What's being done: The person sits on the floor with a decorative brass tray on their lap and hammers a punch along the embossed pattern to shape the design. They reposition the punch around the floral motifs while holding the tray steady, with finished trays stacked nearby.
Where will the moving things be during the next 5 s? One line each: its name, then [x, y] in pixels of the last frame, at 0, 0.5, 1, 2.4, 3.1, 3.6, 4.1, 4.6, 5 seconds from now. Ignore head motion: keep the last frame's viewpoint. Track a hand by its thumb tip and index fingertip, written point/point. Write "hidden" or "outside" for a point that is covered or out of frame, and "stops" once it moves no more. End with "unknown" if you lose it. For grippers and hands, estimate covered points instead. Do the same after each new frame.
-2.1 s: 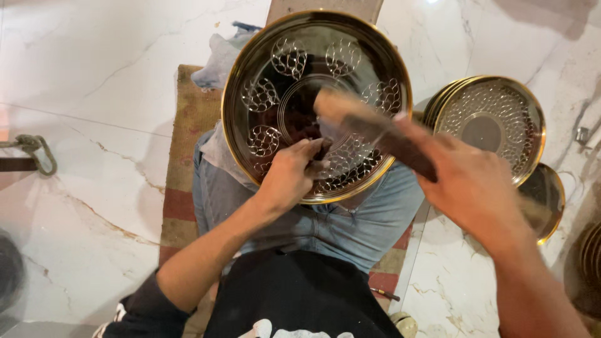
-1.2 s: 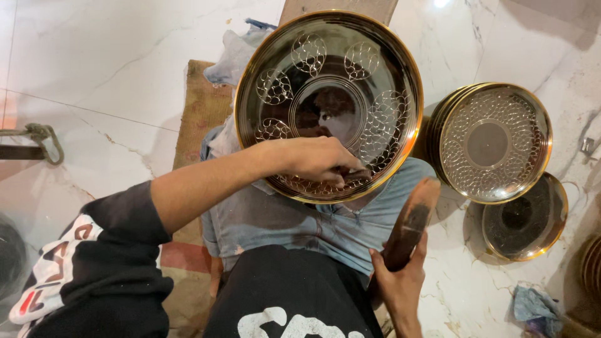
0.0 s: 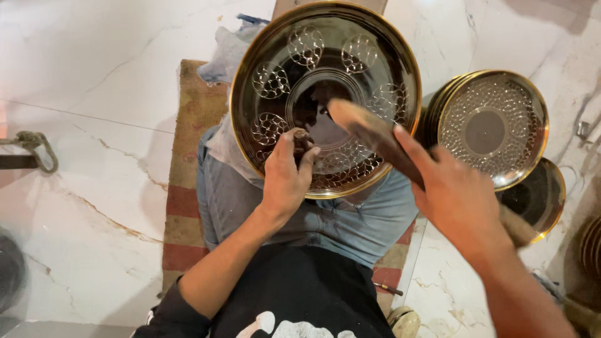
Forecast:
long wooden mallet stick: [413, 161] [389, 121] [436, 165] [408, 195] [382, 86] [415, 130] [408, 182] [406, 221] [392, 199]
small metal punch: [302, 143] [307, 138] [338, 147] [339, 146] [289, 137] [313, 129] [342, 146] [351, 155] [347, 149]
left hand: [316, 149]/[303, 130] [317, 148]/[311, 128] [325, 157]/[346, 138] [329, 154]/[349, 133] [306, 140]/[290, 131] [319, 140]/[316, 120] [334, 160]/[355, 140] [337, 167]/[363, 156] [336, 160]/[360, 145]
right hand: [416, 189]/[406, 131] [397, 153]/[365, 78] [413, 200]/[432, 147] [403, 211]/[431, 175] [377, 132]/[364, 47] [438, 165]/[407, 106] [399, 208]/[424, 166] [379, 232]/[429, 207] [385, 213]/[417, 184]

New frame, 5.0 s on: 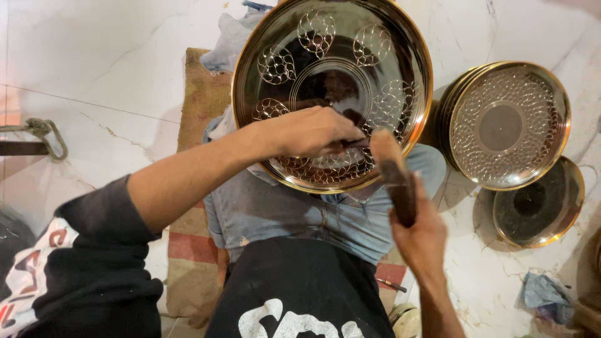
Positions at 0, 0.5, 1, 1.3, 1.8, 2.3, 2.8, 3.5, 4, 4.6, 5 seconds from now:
long wooden mallet stick: [400, 195] [427, 131] [404, 50] [429, 109] [431, 116] [411, 177] [425, 201] [453, 118] [413, 115] [428, 104] [424, 168]
small metal punch: [355, 143] [290, 109] [293, 122] [304, 118] [334, 121] [348, 136] [357, 141] [337, 118] [293, 116] [309, 109] [342, 112]
left hand: [343, 154]/[368, 139] [308, 119]/[301, 97] [311, 125]/[294, 112] [317, 123]/[306, 103] [334, 137]/[347, 112] [337, 148]/[362, 129] [339, 150]/[369, 138] [326, 134]/[348, 106] [310, 123]/[298, 108] [318, 117]/[310, 96] [336, 131]/[352, 107]
right hand: [391, 210]/[427, 181] [424, 155]/[426, 85] [369, 100]/[387, 2] [407, 116]/[357, 45] [423, 152]/[440, 101] [404, 188]/[446, 153] [393, 205]/[440, 188] [420, 158]/[446, 104] [420, 136]/[395, 72] [414, 124]/[389, 53] [406, 190]/[444, 148]

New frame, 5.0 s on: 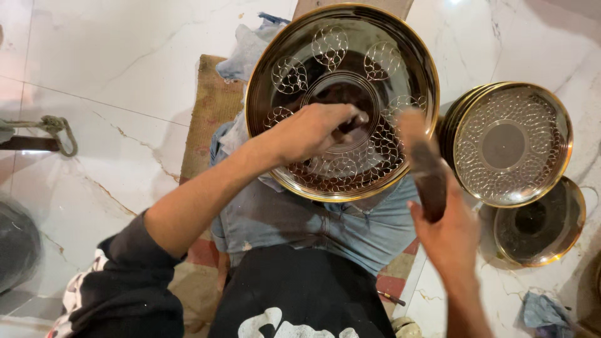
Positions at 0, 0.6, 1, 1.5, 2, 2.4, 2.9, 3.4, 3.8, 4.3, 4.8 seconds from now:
large dark engraved brass tray: [342, 102] [342, 102] [342, 102] [342, 102] [342, 102] [342, 102] [342, 102] [342, 102] [342, 102] [342, 102] [327, 105]
long wooden mallet stick: [428, 183] [453, 181] [426, 92] [431, 186] [409, 208] [435, 163] [436, 122] [443, 128] [435, 167] [393, 218] [391, 204]
small metal punch: [351, 124] [355, 136] [322, 110] [361, 136] [367, 154] [354, 129] [310, 122] [327, 118] [357, 132] [355, 157] [210, 117]
left hand: [344, 142]/[361, 119] [344, 145]/[369, 130] [329, 129]/[327, 103] [356, 151]/[386, 132] [344, 155]/[381, 155] [346, 138]/[365, 118] [325, 127]/[311, 110] [335, 128]/[331, 105] [345, 145]/[363, 125] [345, 166]/[367, 160] [230, 121]/[219, 110]
right hand: [410, 204]/[449, 164] [410, 189]/[460, 166] [419, 128]/[437, 64] [398, 204]/[456, 163] [387, 225]/[432, 196] [430, 193]/[447, 138] [435, 149]/[416, 82] [452, 157]/[410, 90] [425, 194]/[450, 141] [385, 226]/[410, 203] [370, 214]/[404, 193]

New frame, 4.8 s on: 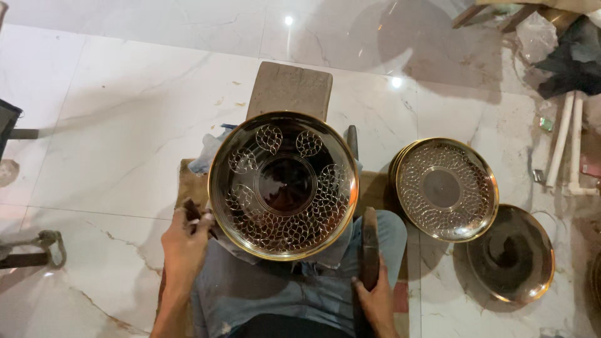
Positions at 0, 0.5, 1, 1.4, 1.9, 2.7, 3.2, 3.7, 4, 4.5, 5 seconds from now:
long wooden mallet stick: [369, 261] [366, 263] [368, 263] [373, 263] [400, 253] [370, 199] [389, 205] [389, 235] [394, 222] [401, 245] [376, 272]
small metal punch: [192, 212] [224, 244] [219, 240] [266, 266] [299, 202] [304, 208] [314, 215] [315, 216] [316, 218] [318, 229] [324, 237]
left hand: [209, 212]/[199, 205] [235, 241]/[226, 231] [232, 236]/[224, 233] [281, 268]/[275, 254] [311, 216]/[304, 190] [302, 222]/[309, 202] [313, 232]/[318, 212] [318, 235]/[320, 217] [316, 237]/[320, 221] [315, 246]/[324, 228] [313, 251]/[326, 237]
right hand: [353, 275]/[378, 248] [354, 276]/[376, 249] [356, 275]/[378, 247] [359, 276]/[382, 249] [377, 267]/[402, 243] [373, 215]/[370, 164] [384, 237]/[384, 188] [388, 252]/[390, 204] [385, 252]/[393, 207] [379, 265]/[398, 233] [374, 300]/[390, 259]

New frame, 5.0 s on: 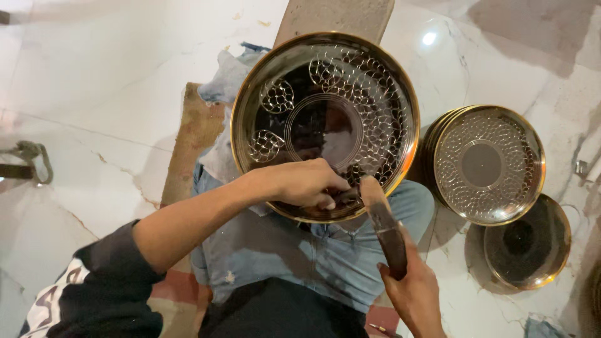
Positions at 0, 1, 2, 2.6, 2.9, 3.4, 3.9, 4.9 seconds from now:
long wooden mallet stick: [390, 239] [440, 212] [420, 224] [440, 169] [433, 154] [440, 165] [432, 201] [433, 172]
small metal punch: [346, 195] [366, 146] [374, 173] [352, 145] [326, 140] [355, 146] [368, 158] [344, 149]
left hand: [330, 209]/[347, 195] [358, 163]/[379, 136] [353, 180]/[381, 176] [345, 158]/[359, 137] [332, 155]/[331, 132] [348, 164]/[364, 134] [359, 174]/[382, 155] [348, 165]/[355, 140]
right hand: [382, 266]/[408, 229] [405, 232]/[440, 211] [396, 241]/[434, 217] [436, 201]/[450, 147] [425, 163]/[419, 94] [417, 193]/[465, 141] [420, 215]/[453, 189] [422, 186]/[463, 137]

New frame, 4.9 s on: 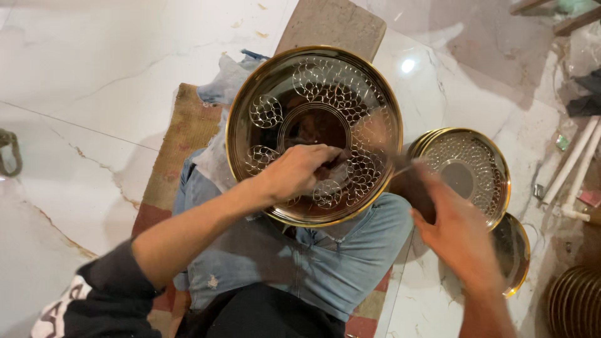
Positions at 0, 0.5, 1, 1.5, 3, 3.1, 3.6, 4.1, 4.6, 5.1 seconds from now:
long wooden mallet stick: [415, 188] [383, 151] [409, 180] [405, 205] [413, 192] [394, 172] [410, 191] [408, 251] [400, 220] [399, 177]
small metal punch: [334, 161] [302, 162] [332, 160] [344, 173] [299, 170] [305, 166] [319, 169] [351, 201] [335, 185] [305, 172]
left hand: [338, 176]/[345, 153] [311, 172]/[304, 160] [333, 174]/[338, 144] [342, 184]/[359, 165] [310, 179]/[304, 166] [314, 177]/[310, 157] [324, 184]/[326, 157] [330, 210]/[357, 202] [327, 196]/[345, 184] [311, 187]/[308, 167]
right hand: [405, 200]/[443, 157] [410, 185]/[371, 124] [409, 196]/[415, 152] [403, 220]/[438, 183] [409, 201]/[377, 151] [401, 204]/[391, 146] [404, 197]/[423, 155] [377, 254]/[411, 237] [388, 239]/[414, 206] [395, 188]/[387, 124]

